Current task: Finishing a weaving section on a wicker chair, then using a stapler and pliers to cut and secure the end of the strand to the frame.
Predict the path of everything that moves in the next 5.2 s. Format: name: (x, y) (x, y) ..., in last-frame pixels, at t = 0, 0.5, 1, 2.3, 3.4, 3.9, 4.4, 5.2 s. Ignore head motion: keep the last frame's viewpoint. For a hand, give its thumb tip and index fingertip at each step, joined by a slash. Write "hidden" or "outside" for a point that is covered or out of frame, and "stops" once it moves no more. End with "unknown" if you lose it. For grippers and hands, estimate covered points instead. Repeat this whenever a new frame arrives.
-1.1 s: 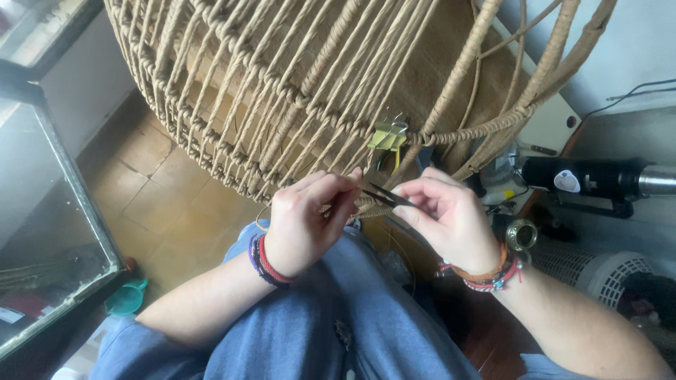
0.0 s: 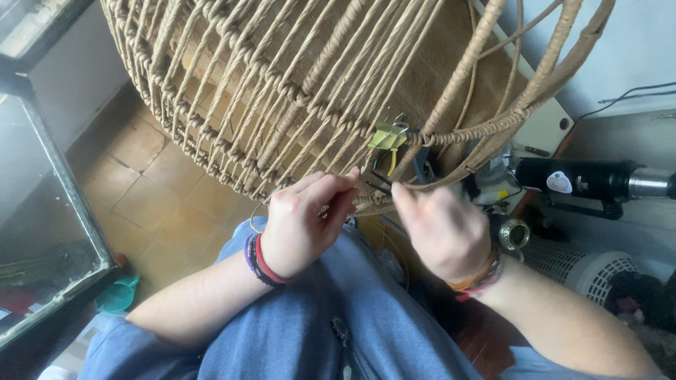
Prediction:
small black pliers: (379, 184) (379, 184) (389, 191) hidden (463, 224) hidden hidden hidden
black and gray staple gun: (420, 165) (420, 165) (420, 165) (420, 165) (420, 165) (452, 226) (448, 255) (447, 219)
tan wicker strand: (364, 167) (365, 167) (365, 170) (366, 165) hidden hidden hidden (346, 169)
left hand: (354, 189)/(355, 192) (354, 190)/(357, 186) (359, 178)/(362, 182) (366, 177)/(365, 171) (423, 174)/(420, 186) (431, 258)/(418, 264) (429, 288)/(408, 304) (354, 218)/(342, 192)
right hand: (416, 194)/(391, 186) (412, 198)/(390, 187) (407, 198)/(396, 189) (453, 208)/(451, 191) (466, 236)/(468, 226) (426, 179)/(428, 168) (420, 259)/(412, 259) (416, 256)/(416, 199)

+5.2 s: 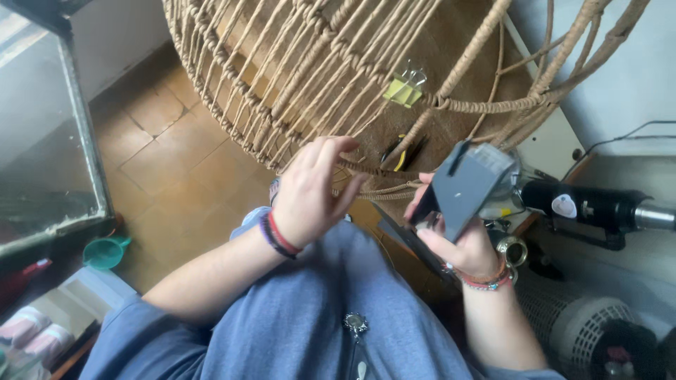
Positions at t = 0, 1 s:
black and gray staple gun: (456, 192) (407, 158)
tan wicker strand: (364, 125) (369, 102)
left hand: (364, 176)/(357, 147) (358, 121)/(357, 149)
right hand: (418, 232)/(426, 176) (409, 182)/(408, 162)

